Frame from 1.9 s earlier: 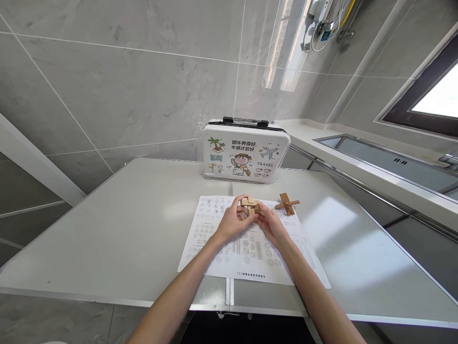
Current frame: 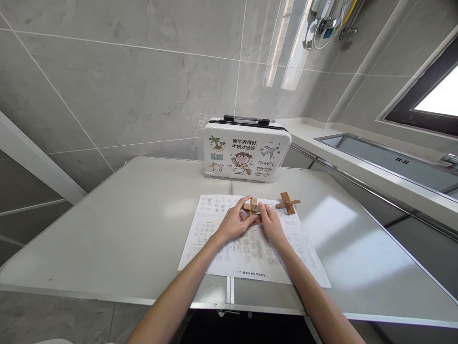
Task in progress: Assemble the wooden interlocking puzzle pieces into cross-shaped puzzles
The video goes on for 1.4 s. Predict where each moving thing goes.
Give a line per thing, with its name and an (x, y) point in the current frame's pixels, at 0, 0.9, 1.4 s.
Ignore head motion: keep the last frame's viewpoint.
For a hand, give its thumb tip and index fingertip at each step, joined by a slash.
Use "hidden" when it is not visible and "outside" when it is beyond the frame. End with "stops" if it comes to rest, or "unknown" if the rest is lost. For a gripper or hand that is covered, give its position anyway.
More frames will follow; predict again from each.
light wooden interlocking cross puzzle: (252, 206) (261, 202) (268, 201)
left hand: (258, 217)/(254, 198) (251, 210)/(245, 196) (252, 211)/(247, 199)
right hand: (260, 203)/(257, 214) (264, 204)/(264, 205) (270, 203)/(270, 204)

